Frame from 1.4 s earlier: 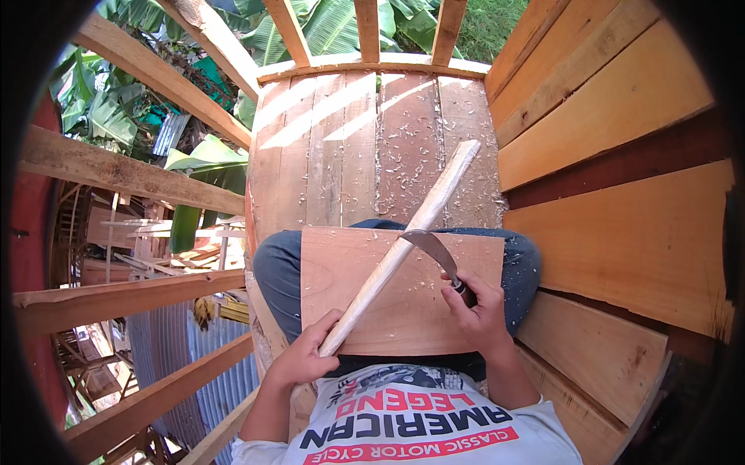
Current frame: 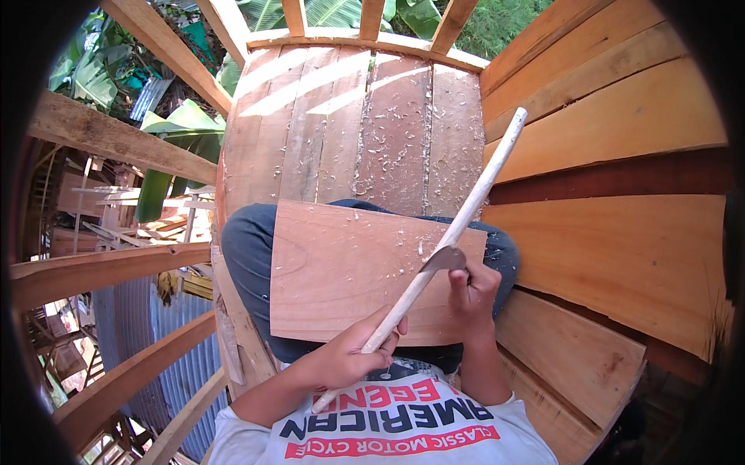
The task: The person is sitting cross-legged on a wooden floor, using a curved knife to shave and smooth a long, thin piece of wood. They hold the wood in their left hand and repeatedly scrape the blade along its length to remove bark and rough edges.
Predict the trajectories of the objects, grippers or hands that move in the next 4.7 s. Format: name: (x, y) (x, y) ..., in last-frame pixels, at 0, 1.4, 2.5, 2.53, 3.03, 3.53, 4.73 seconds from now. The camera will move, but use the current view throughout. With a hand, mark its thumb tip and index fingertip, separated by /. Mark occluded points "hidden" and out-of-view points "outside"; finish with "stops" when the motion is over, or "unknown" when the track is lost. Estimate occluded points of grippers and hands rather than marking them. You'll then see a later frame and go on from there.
long wooden stick: (435, 260) (388, 247) (381, 247) (386, 243) (385, 257) (385, 250) (400, 256)
curved knife: (452, 259) (446, 202) (396, 282) (409, 258) (391, 289) (378, 304) (434, 250)
left hand: (390, 360)/(403, 330) (341, 359)/(354, 329) (361, 356)/(370, 325) (362, 359)/(371, 329) (368, 361)/(369, 329) (365, 358)/(366, 325) (369, 342)/(356, 301)
right hand: (442, 266)/(462, 276) (437, 231)/(450, 247) (399, 283)/(436, 285) (415, 270)/(446, 276) (387, 301)/(425, 298) (380, 316)/(425, 305) (415, 281)/(403, 261)

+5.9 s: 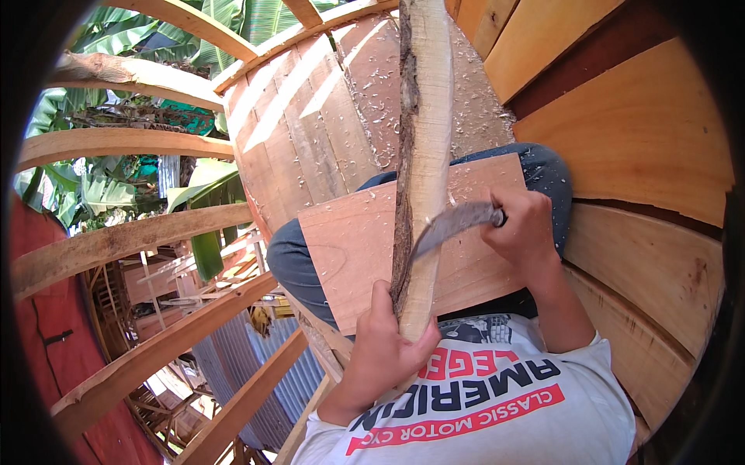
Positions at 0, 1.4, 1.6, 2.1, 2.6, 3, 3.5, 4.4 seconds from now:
long wooden stick: (419, 198) (419, 198) (416, 193) (426, 203) (430, 196) (422, 198) (432, 186) (461, 193)
curved knife: (463, 217) (456, 254) (454, 248) (489, 213) (460, 271) (463, 249) (454, 249) (470, 247)
left hand: (437, 321)/(409, 301) (436, 312)/(408, 293) (440, 306)/(407, 293) (442, 322)/(417, 298) (455, 325)/(432, 283) (457, 327)/(432, 289) (449, 317)/(429, 272) (447, 344)/(442, 282)
right hand: (496, 195)/(503, 199) (482, 231)/(495, 241) (482, 219)/(495, 230) (515, 207)/(523, 214) (482, 247)/(493, 251) (483, 210)/(495, 222) (490, 217)/(496, 225) (507, 204)/(510, 204)

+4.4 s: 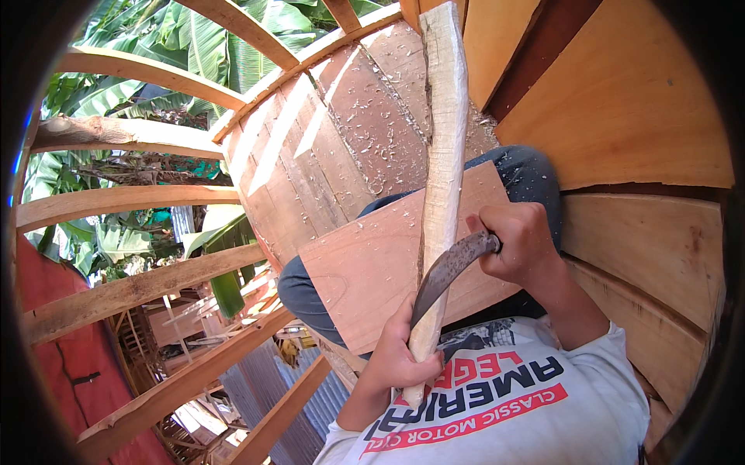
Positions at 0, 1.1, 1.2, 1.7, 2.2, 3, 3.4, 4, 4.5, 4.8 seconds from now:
long wooden stick: (440, 209) (428, 205) (429, 213) (426, 218) (423, 221) (420, 216) (431, 217) (418, 212) (418, 218) (414, 225)
curved knife: (455, 259) (431, 272) (468, 174) (431, 259) (447, 197) (445, 172) (426, 266) (432, 231) (427, 246) (448, 181)
left hand: (444, 354)/(436, 296) (422, 352)/(418, 317) (418, 351)/(421, 312) (415, 338)/(421, 300) (416, 334)/(415, 281) (412, 346)/(418, 302) (413, 346)/(419, 306) (406, 342)/(400, 297) (406, 337)/(401, 293) (406, 340)/(400, 300)
right hand: (485, 212)/(488, 211) (453, 234)/(470, 232) (465, 203)/(485, 208) (447, 268)/(465, 253) (446, 235)/(479, 229) (445, 207)/(474, 202) (448, 208)/(469, 205) (446, 225)/(474, 222) (442, 230)/(466, 225) (445, 232)/(465, 225)

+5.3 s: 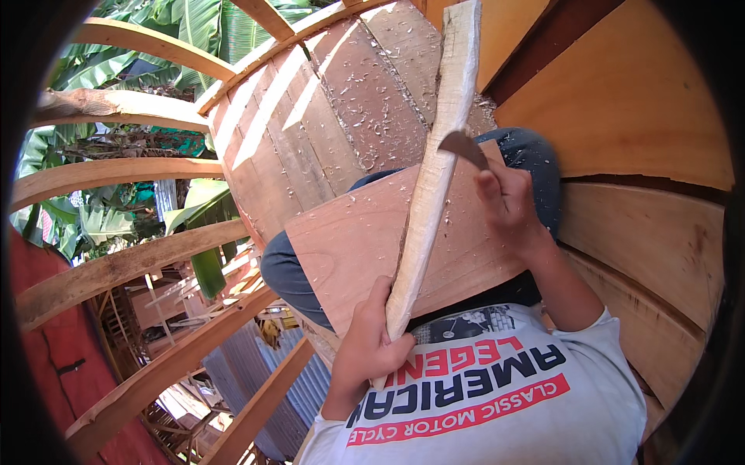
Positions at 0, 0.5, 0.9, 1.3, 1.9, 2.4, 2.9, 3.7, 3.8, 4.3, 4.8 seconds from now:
long wooden stick: (426, 209) (422, 200) (425, 195) (432, 195) (441, 214) (420, 212) (402, 203) (420, 185) (401, 193) (408, 232) (410, 247)
curved knife: (470, 150) (436, 228) (449, 218) (472, 195) (533, 136) (470, 179) (438, 220) (507, 136) (499, 168) (434, 250) (435, 262)
left hand: (406, 332)/(403, 289) (408, 326)/(405, 281) (409, 325)/(398, 285) (412, 335)/(397, 299) (401, 370)/(401, 328) (406, 351)/(395, 314) (402, 353)/(386, 313) (402, 343)/(382, 316) (395, 329)/(373, 305) (413, 335)/(388, 317) (409, 352)/(385, 341)
right hand: (464, 191)/(478, 197) (449, 239)/(469, 231) (459, 231)/(488, 226) (478, 206)/(506, 204) (519, 167)/(532, 178) (482, 199)/(512, 207) (452, 225)/(487, 216) (495, 167)/(497, 193) (482, 188)/(486, 208) (440, 264)/(470, 256) (442, 271)/(483, 259)

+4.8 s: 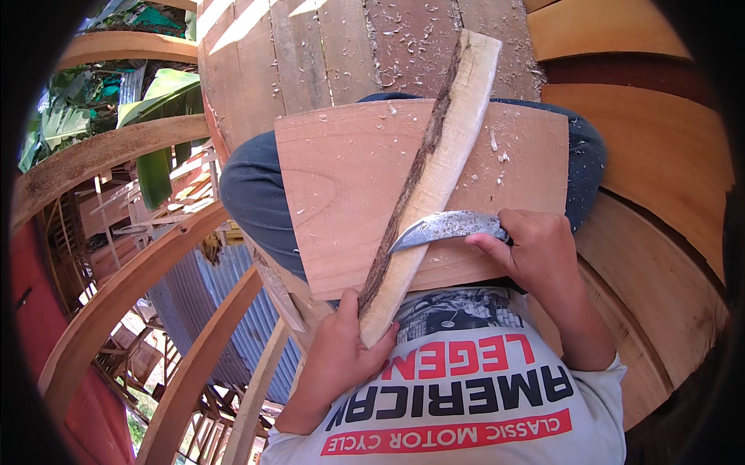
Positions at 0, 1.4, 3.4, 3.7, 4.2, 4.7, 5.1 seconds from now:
curved knife: (456, 224) (461, 217) (464, 225) (443, 247) (444, 244) (441, 251) (503, 148)
right hand: (468, 241)/(510, 239) (482, 222)/(522, 228) (482, 236)/(524, 236) (465, 247)/(510, 247) (468, 256)/(508, 254) (471, 254)/(501, 253) (514, 177)/(539, 195)

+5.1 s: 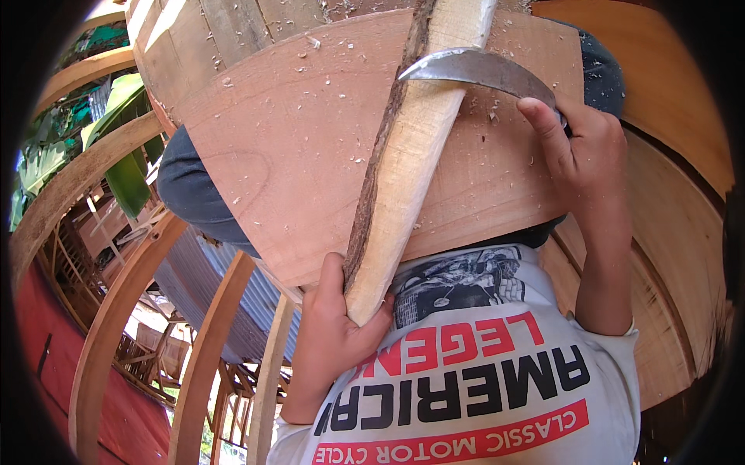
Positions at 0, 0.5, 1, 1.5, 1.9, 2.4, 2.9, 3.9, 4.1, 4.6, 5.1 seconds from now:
long wooden stick: (411, 149) (413, 119) (401, 148) (409, 137) (400, 149) (396, 120) (379, 141) (466, 55) (469, 57) (498, 81) (471, 49)
curved knife: (494, 72) (452, 142) (439, 112) (476, 53) (446, 113) (454, 72) (457, 109) (490, 137) (494, 138) (622, 41) (486, 143)
left hand: (390, 297)/(360, 276) (387, 297)/(362, 270) (383, 295)/(355, 275) (387, 298)/(359, 273) (383, 295)/(357, 270) (373, 289)/(356, 260) (367, 333)/(342, 296) (433, 283)/(424, 210) (434, 286)/(412, 211) (430, 309)/(415, 246) (432, 281)/(411, 214)
right hand: (514, 109)/(548, 131) (494, 145)/(529, 148) (482, 121)/(521, 129) (514, 88)/(549, 118) (483, 135)/(527, 143) (494, 98)/(528, 119) (489, 135)/(511, 148) (519, 130)/(528, 136) (522, 118)/(534, 135) (605, 59)/(609, 83) (510, 125)/(526, 144)

